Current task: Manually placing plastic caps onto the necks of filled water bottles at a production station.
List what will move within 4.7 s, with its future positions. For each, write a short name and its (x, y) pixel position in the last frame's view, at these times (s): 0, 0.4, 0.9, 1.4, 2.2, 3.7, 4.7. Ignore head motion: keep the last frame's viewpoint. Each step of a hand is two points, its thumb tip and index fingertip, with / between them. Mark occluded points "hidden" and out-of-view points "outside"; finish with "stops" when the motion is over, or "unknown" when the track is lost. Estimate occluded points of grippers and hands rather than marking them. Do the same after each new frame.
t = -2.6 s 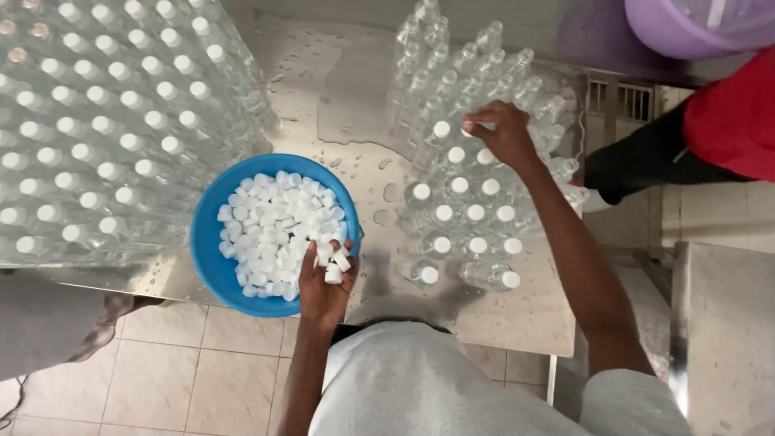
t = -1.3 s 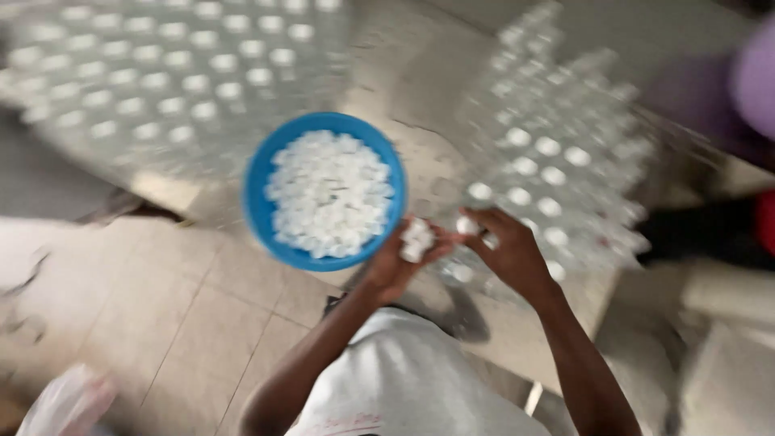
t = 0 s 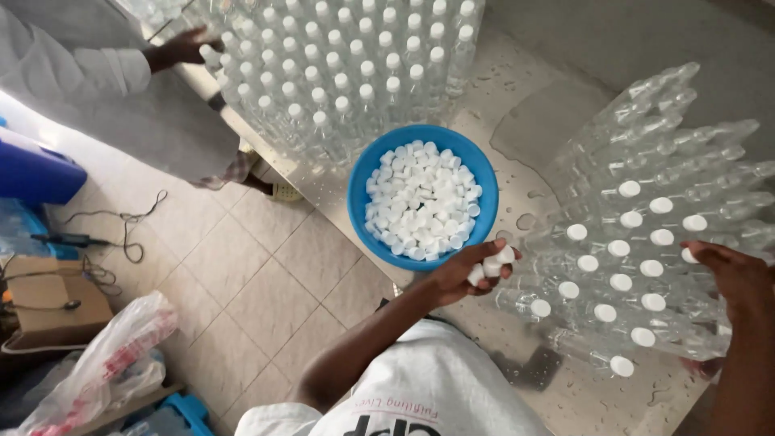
handful of white caps: (493, 263) (525, 304) (507, 306) (467, 293) (480, 269) (510, 296) (572, 350)
white bottle cap: hidden (556, 300) (716, 343) (687, 283) (682, 292) (691, 282) (691, 282)
left hand: (503, 241)/(516, 257) (545, 282)/(542, 301) (529, 288)/(528, 304) (481, 267)/(479, 280) (488, 247)/(493, 263) (528, 285)/(534, 288) (615, 347)/(611, 354)
right hand: (692, 247)/(689, 241) (540, 317)/(559, 280) (713, 343)/(718, 324) (665, 284)/(684, 269) (682, 288)/(677, 279) (678, 332)/(679, 314) (607, 352)/(610, 336)

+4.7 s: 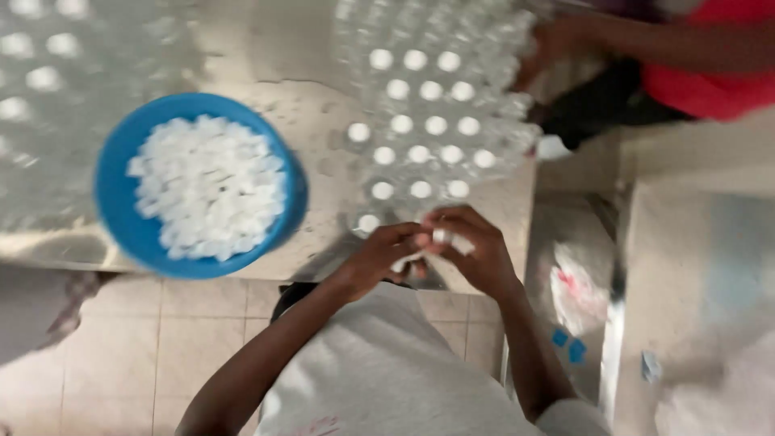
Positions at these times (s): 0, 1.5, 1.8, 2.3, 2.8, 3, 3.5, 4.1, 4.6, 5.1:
handful of white caps: (406, 258) (386, 233) (414, 238) (379, 228) (386, 222) (403, 212) hidden hidden hidden hidden
white bottle cap: (440, 236) (520, 153) stops
white bottle cap: hidden (395, 222) (431, 214) (541, 128) (531, 132) (528, 127) (536, 127) stops
white bottle cap: hidden hidden hidden hidden hidden (408, 202) (435, 216) (500, 120) stops
white bottle cap: hidden hidden hidden hidden hidden hidden hidden (364, 227) (369, 211) (433, 191)
left hand: (429, 237)/(439, 235) (390, 198)/(405, 219) (422, 200)/(442, 194) (377, 206)/(397, 202) (393, 208)/(401, 198) (415, 199)/(416, 202) (455, 216)/(435, 222) (373, 231)/(380, 205) (362, 199)/(362, 185) (425, 185)/(417, 164)
right hand: (428, 242)/(425, 225) (544, 167)/(528, 162) (428, 220)/(434, 194) (527, 125)/(542, 117) (534, 119)/(530, 120) (530, 116)/(526, 118) (431, 234)/(428, 194) (492, 128)/(492, 110) (497, 115)/(494, 109) (427, 214)/(428, 178)

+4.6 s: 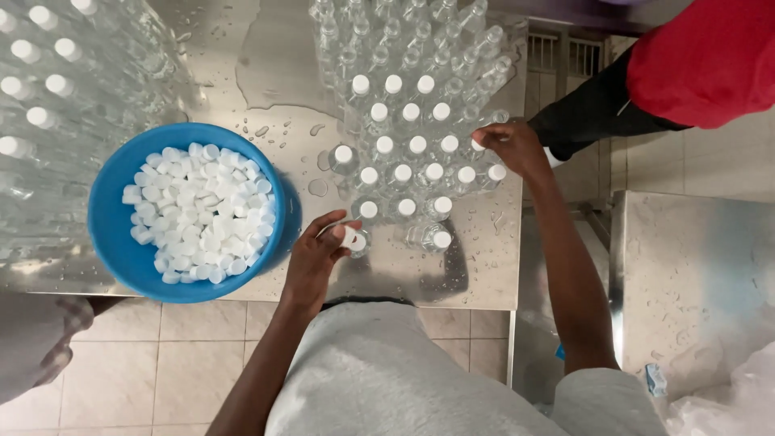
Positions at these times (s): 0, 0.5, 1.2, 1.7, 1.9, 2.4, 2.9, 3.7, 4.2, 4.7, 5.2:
handful of white caps: hidden hidden hidden hidden hidden (225, 210) (228, 217) (192, 231) (179, 231) (211, 231) (270, 229)
white bottle cap: (349, 236) (409, 213) (481, 108) (481, 117) (479, 115) stops
white bottle cap: hidden hidden hidden hidden hidden hidden hidden (179, 219) (176, 225) (506, 121) (505, 117)
left hand: (340, 225)/(343, 210) (400, 209)/(394, 188) (218, 244)/(188, 233) (237, 183)/(197, 160) (248, 193)/(227, 172) (254, 211)/(252, 198) (206, 206)/(222, 207) (187, 221)/(192, 208) (189, 216)/(194, 189) (196, 213)/(203, 205) (260, 206)/(270, 201)
right hand: (475, 137)/(472, 131) (404, 237)/(404, 203) (469, 117)/(470, 97) (475, 109)/(472, 109) (470, 108)/(472, 106) (475, 106)/(474, 105) (322, 205)/(315, 178) (187, 240)/(171, 212) (175, 233)/(170, 214) (488, 124)/(504, 112) (494, 118)/(491, 116)

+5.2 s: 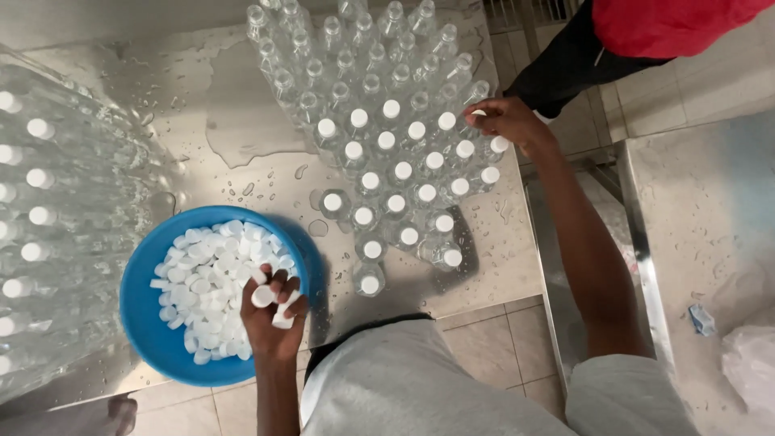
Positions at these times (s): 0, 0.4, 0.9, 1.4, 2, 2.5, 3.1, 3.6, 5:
handful of white caps: (272, 299) (332, 275) (365, 287) (337, 285) (338, 282) (363, 266) (327, 288) (350, 285) (297, 307)
white bottle cap: hidden (323, 241) (367, 239) (480, 85) stops
white bottle cap: hidden hidden (365, 275) (333, 271) (333, 267) (372, 231) (453, 92) (448, 87) hidden
white bottle cap: hidden hidden hidden hidden hidden hidden (316, 265) (345, 243) (422, 96)
left hand: (257, 279)/(265, 272) (326, 245)/(339, 240) (362, 240)/(379, 244) (318, 244)/(339, 242) (313, 245)/(335, 243) (352, 216)/(371, 214) (294, 251)/(317, 270) (333, 237)/(335, 260) (294, 290)/(291, 280)
right hand: (466, 119)/(463, 115) (466, 123)/(462, 108) (365, 254)/(355, 230) (465, 87)/(475, 77) (474, 88)/(473, 80) (369, 247)/(356, 219) (447, 90)/(448, 81) (443, 84)/(450, 73) (419, 97)/(418, 88)

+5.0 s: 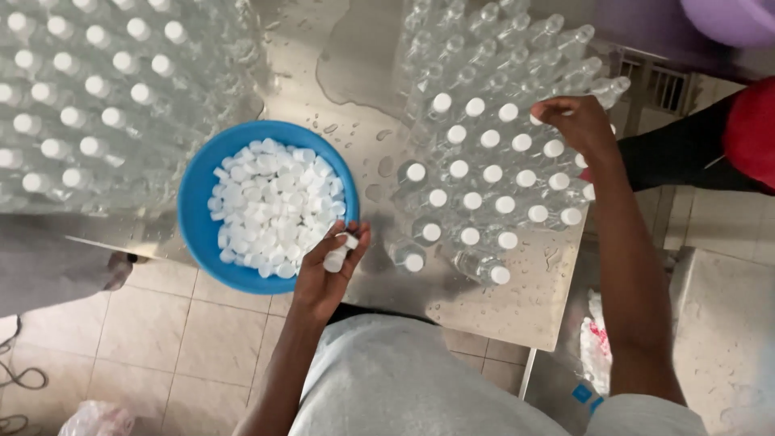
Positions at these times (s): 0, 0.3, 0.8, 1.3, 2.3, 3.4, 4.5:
handful of white caps: (339, 252) (348, 252) (273, 220) (250, 203) (272, 203) hidden hidden
white bottle cap: hidden (356, 240) (415, 80) (435, 67) (433, 75) hidden hidden
left hand: (344, 236)/(344, 226) (346, 231)/(359, 233) (275, 195)/(292, 194) (249, 186)/(278, 172) (258, 174)/(299, 181) (432, 100)/(431, 71) (439, 98)/(441, 68)
right hand: (534, 116)/(536, 107) (425, 205)/(426, 180) (408, 93)/(413, 64) (426, 73)/(430, 67) (414, 86)/(432, 65) (425, 90)/(432, 74) (448, 57)/(453, 51)

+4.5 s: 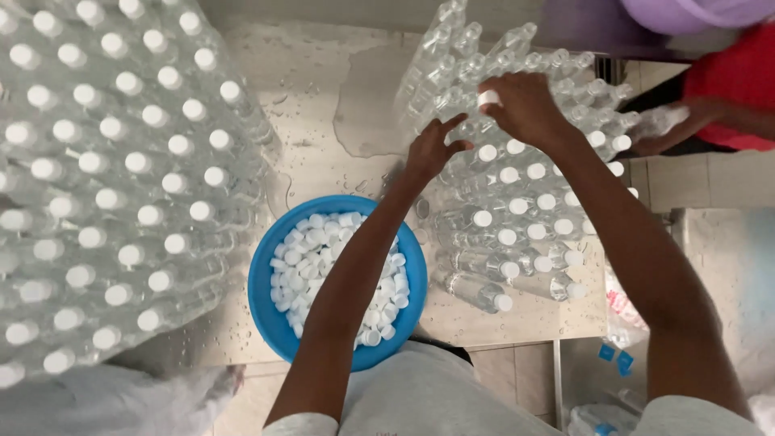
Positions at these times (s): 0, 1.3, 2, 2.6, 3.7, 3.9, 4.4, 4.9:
handful of white caps: hidden (410, 174) (397, 188) (376, 210) hidden hidden hidden hidden
white bottle cap: (488, 101) (463, 127) (442, 134) (453, 93) stops
white bottle cap: hidden hidden (400, 181) (381, 201) (447, 61) (446, 62) (442, 66) (449, 58)
white bottle cap: hidden hidden (394, 193) (372, 214) (352, 233) (337, 253) (357, 231) (388, 202)
left hand: (473, 142)/(464, 112) (416, 154)/(417, 138) (396, 171)/(412, 158) (374, 190)/(391, 183) (354, 230)/(350, 214) (337, 254)/(334, 237) (359, 229)/(358, 217) (389, 198)/(377, 187)
right hand: (481, 106)/(481, 99) (453, 134)/(450, 122) (442, 137)/(439, 122) (450, 90)/(448, 87) (442, 63)/(438, 49) (444, 57)/(439, 52) (434, 59)/(436, 59) (413, 188)/(402, 154)

